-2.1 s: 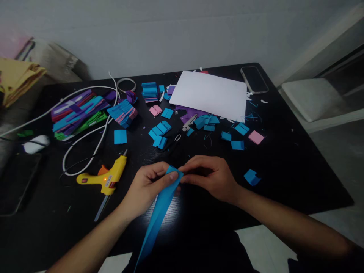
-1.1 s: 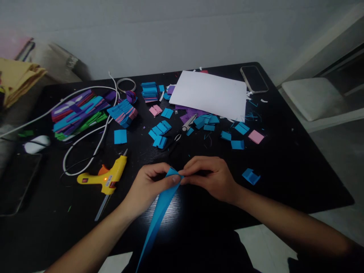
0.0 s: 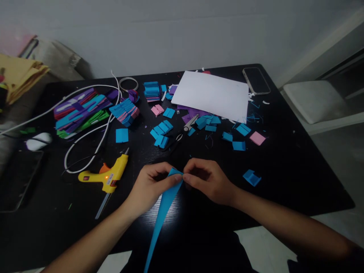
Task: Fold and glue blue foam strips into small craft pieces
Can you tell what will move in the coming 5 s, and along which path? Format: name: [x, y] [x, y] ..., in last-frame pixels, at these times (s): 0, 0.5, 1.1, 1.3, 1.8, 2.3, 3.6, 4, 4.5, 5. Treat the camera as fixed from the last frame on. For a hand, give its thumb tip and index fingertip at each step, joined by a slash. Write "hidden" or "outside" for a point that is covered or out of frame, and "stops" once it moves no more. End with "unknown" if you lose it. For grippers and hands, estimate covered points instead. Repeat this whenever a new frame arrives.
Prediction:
long blue strip: [162, 215] [163, 214] [164, 215] [161, 215] [159, 155] [191, 188] [202, 210] [202, 208] [200, 208] [198, 210]
left hand: [182, 174]/[179, 181] [177, 167]/[176, 177] [182, 176]/[179, 182] [183, 175]/[179, 183] [134, 144]/[131, 149] [173, 166]/[169, 174] [179, 181]/[181, 173] [179, 181]/[182, 174] [178, 180]/[181, 172] [174, 171]/[171, 180]
right hand: [182, 177]/[186, 181] [185, 174]/[189, 178] [182, 173]/[187, 177] [182, 167]/[187, 172] [201, 161]/[206, 163] [178, 177]/[185, 181] [180, 175]/[182, 177] [179, 176]/[182, 177] [180, 176]/[181, 177] [178, 173]/[181, 176]

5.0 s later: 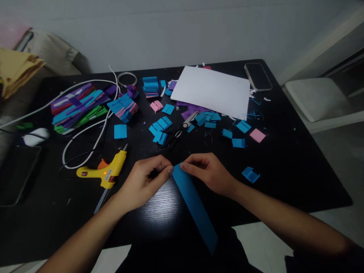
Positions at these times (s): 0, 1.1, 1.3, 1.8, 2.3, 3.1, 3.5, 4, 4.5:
long blue strip: [196, 206] [186, 195] [176, 185] [172, 176] [174, 173] stops
left hand: [172, 168]/[170, 176] [152, 172]/[149, 179] [141, 176]/[140, 183] [154, 185]/[159, 173] [163, 184]/[171, 178] [162, 186]/[172, 168] [143, 191]/[154, 171] stops
right hand: [176, 169]/[179, 173] [186, 193]/[188, 195] [198, 179]/[199, 183] [193, 178]/[185, 176] [188, 179]/[179, 177] [204, 173]/[195, 166] [193, 172]/[189, 166] [181, 182]/[178, 171] [198, 176]/[194, 165]

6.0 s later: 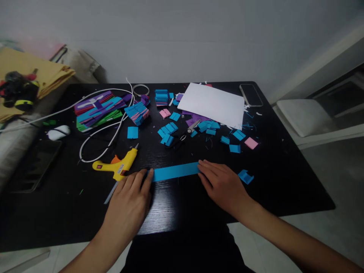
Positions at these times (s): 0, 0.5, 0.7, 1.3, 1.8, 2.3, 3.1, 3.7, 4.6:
long blue strip: [176, 171] [176, 171] [169, 173] [174, 172] [176, 171] [176, 171] [179, 170] [191, 151] [185, 182]
left hand: [145, 187]/[153, 169] [147, 187]/[151, 171] [147, 188]/[152, 171] [147, 188]/[152, 171] [147, 188]/[151, 171] [147, 188]/[152, 170] [171, 174]/[170, 164] [174, 164]/[169, 166] [180, 162]/[180, 174]
right hand: [202, 172]/[196, 166] [194, 166]/[193, 165] [172, 175]/[173, 175] [178, 163]/[185, 170] [201, 159]/[207, 170] [209, 158]/[216, 168] [219, 147]/[216, 143] [211, 142]/[206, 142] [181, 159]/[186, 151]

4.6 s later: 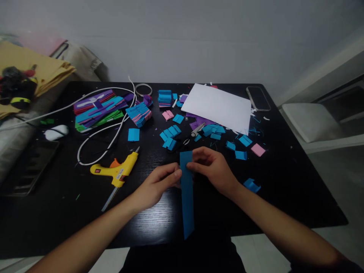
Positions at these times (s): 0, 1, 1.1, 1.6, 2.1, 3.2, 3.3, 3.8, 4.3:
long blue strip: [188, 193] [178, 200] [178, 201] [178, 205] [169, 204] [171, 200] [171, 200] [174, 202] [174, 205]
left hand: [184, 171]/[183, 183] [183, 165]/[176, 177] [185, 166]/[178, 178] [187, 173]/[180, 182] [187, 181]/[181, 177] [182, 175]/[185, 162] [183, 176]/[186, 161] [183, 176]/[186, 162] [182, 173]/[184, 166]
right hand: [185, 167]/[189, 157] [188, 165]/[186, 156] [187, 165]/[185, 156] [185, 174]/[183, 163] [184, 172]/[188, 167] [185, 168]/[186, 159] [185, 168]/[186, 159] [186, 167]/[187, 160] [185, 169]/[185, 162]

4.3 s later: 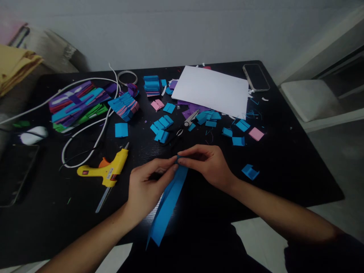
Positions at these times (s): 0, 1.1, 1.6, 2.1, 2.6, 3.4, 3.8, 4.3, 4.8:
long blue strip: [168, 202] [173, 199] [188, 199] [199, 196] [185, 191] [179, 196] [167, 190] [156, 198] [155, 200]
left hand: [176, 167]/[178, 159] [178, 165]/[176, 156] [174, 160]/[172, 166] [171, 169]/[163, 176] [161, 181]/[157, 174] [179, 202]/[169, 211] [170, 202]/[165, 208] [180, 177]/[175, 190] [187, 165]/[183, 173]
right hand: [178, 163]/[178, 155] [177, 161]/[180, 147] [172, 174]/[173, 164] [168, 189]/[172, 183] [184, 201]/[188, 197] [179, 213]/[188, 205] [186, 193]/[191, 184] [181, 172]/[183, 166] [182, 162]/[181, 156]

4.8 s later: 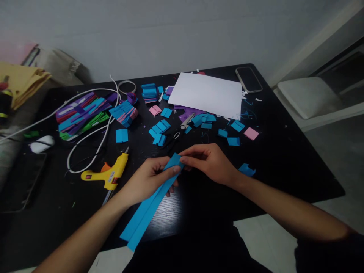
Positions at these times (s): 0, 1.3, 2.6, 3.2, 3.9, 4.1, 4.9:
long blue strip: [153, 199] [157, 195] [156, 200] [154, 201] [159, 204] [159, 202] [161, 205]
left hand: [182, 166]/[180, 174] [178, 168]/[175, 175] [178, 170]/[176, 177] [179, 170]/[175, 179] [177, 165]/[175, 178] [178, 165]/[177, 175] [183, 169]/[180, 177]
right hand: [178, 162]/[178, 158] [179, 171]/[178, 165] [180, 173]/[178, 169] [180, 173]/[178, 169] [177, 175]/[180, 171] [178, 172]/[181, 170] [178, 168]/[180, 168]

